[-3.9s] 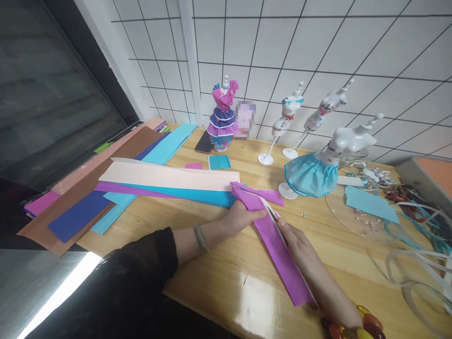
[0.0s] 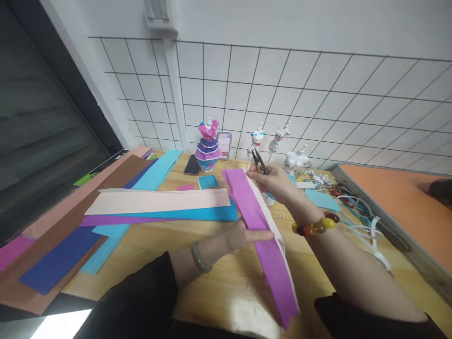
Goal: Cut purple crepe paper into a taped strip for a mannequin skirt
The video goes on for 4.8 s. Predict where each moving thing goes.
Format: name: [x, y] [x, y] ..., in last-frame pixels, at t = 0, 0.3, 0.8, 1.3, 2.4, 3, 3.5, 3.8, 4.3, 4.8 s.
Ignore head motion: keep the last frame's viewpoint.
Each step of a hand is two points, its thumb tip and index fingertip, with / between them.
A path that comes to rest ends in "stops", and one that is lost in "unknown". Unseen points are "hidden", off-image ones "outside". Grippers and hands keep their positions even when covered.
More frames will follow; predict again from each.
purple crepe paper strip with white edge: [265, 239] [247, 218] [247, 220] [247, 221] [255, 227] stops
small black thread snips: [259, 163] [262, 200] [270, 226] [293, 222] [269, 234] [269, 233] [267, 232] [264, 228] stops
narrow white tape backing strip: [265, 207] [260, 221] [264, 237] [282, 231] hidden hidden hidden hidden hidden hidden
right hand: [248, 174]/[253, 175] [255, 205]/[261, 213] [264, 241]/[270, 239] [287, 234]/[286, 231] [267, 225]/[272, 244] stops

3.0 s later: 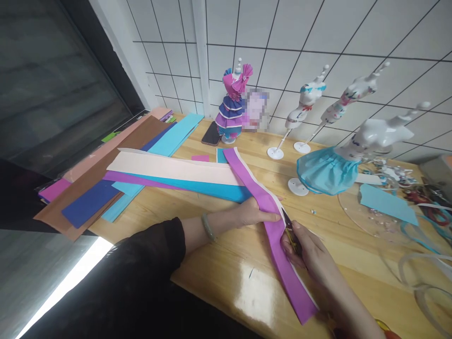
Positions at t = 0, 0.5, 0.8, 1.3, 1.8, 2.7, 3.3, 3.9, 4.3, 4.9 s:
purple crepe paper strip with white edge: [273, 222] [271, 221] [272, 221] [272, 222] [273, 222] [274, 223] [273, 223] [275, 233] stops
small black thread snips: [291, 232] [288, 229] [286, 223] [285, 219] [285, 220] [286, 223] [285, 220] stops
left hand: [285, 220]/[285, 202] [282, 215]/[281, 200] [284, 216]/[282, 199] [285, 216]/[282, 200] [285, 216]/[282, 200] [285, 217]/[283, 201] [280, 209]/[278, 197] [286, 219]/[283, 196] stops

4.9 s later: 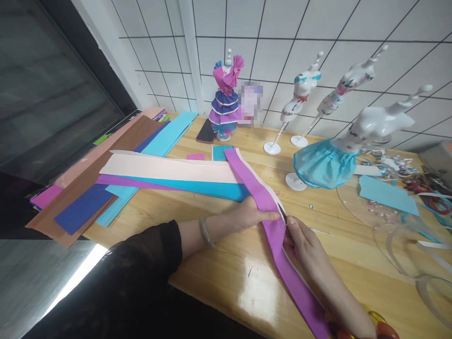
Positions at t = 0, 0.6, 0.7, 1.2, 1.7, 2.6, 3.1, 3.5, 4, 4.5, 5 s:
purple crepe paper strip with white edge: [275, 232] [274, 232] [274, 232] [273, 233] [277, 241] [280, 242] [278, 242] [281, 248] stops
left hand: [285, 218]/[281, 194] [282, 213]/[281, 198] [279, 208]/[278, 197] [279, 211]/[277, 199] [284, 218]/[282, 204] [284, 219]/[281, 199] [279, 209]/[276, 195] [283, 215]/[279, 205] [283, 216]/[278, 207] [283, 216]/[278, 207] [266, 186]/[269, 184]
right hand: [287, 218]/[289, 236] [287, 218]/[288, 236] [287, 219]/[288, 236] [288, 220]/[287, 237] [287, 218]/[286, 234] [286, 217]/[283, 231] stops

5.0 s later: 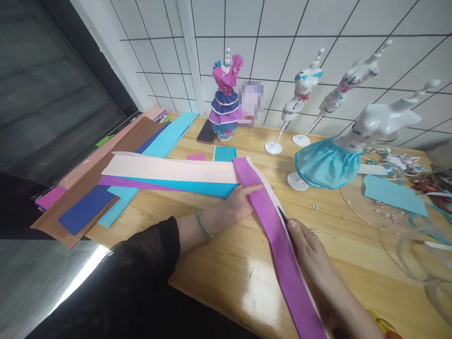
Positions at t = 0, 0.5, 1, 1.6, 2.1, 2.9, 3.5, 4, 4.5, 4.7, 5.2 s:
left hand: [267, 186]/[270, 185] [266, 185]/[262, 179] [279, 207]/[275, 199] [283, 215]/[280, 196] [285, 220]/[282, 199] [286, 220]/[284, 201] [285, 220]/[283, 200] [276, 206]/[273, 197] [282, 214]/[279, 198] [282, 213]/[280, 199] [280, 212]/[275, 204]
right hand: [289, 221]/[281, 233] [287, 221]/[284, 242] [289, 221]/[276, 231] [288, 221]/[274, 218] [287, 221]/[273, 220] [285, 219]/[279, 231] [285, 220]/[279, 230] [285, 221]/[278, 230] [286, 220]/[275, 222] [288, 219]/[275, 224] [287, 220]/[277, 228]

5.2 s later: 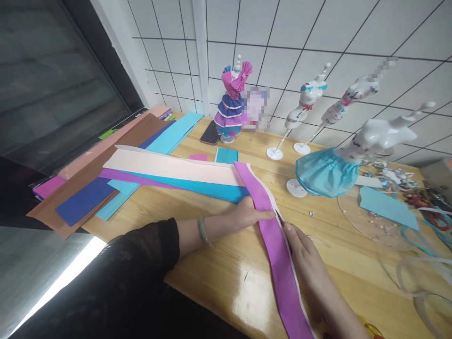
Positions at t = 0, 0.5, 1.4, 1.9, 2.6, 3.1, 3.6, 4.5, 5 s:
purple crepe paper strip with white edge: [280, 259] [280, 260] [280, 261] [281, 264] [282, 265] [283, 265] [282, 265] [281, 269] [282, 270]

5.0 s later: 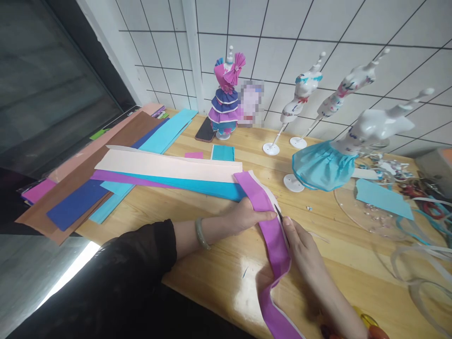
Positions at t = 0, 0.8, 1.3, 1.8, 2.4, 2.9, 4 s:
purple crepe paper strip with white edge: [280, 266] [280, 269] [281, 270] [281, 271] [283, 274] [285, 278] [285, 279]
left hand: [279, 217]/[277, 207] [279, 216]/[276, 210] [278, 215]/[276, 210] [279, 216]/[277, 209] [274, 212]/[272, 207] [276, 216]/[274, 210] [273, 206]/[270, 202]

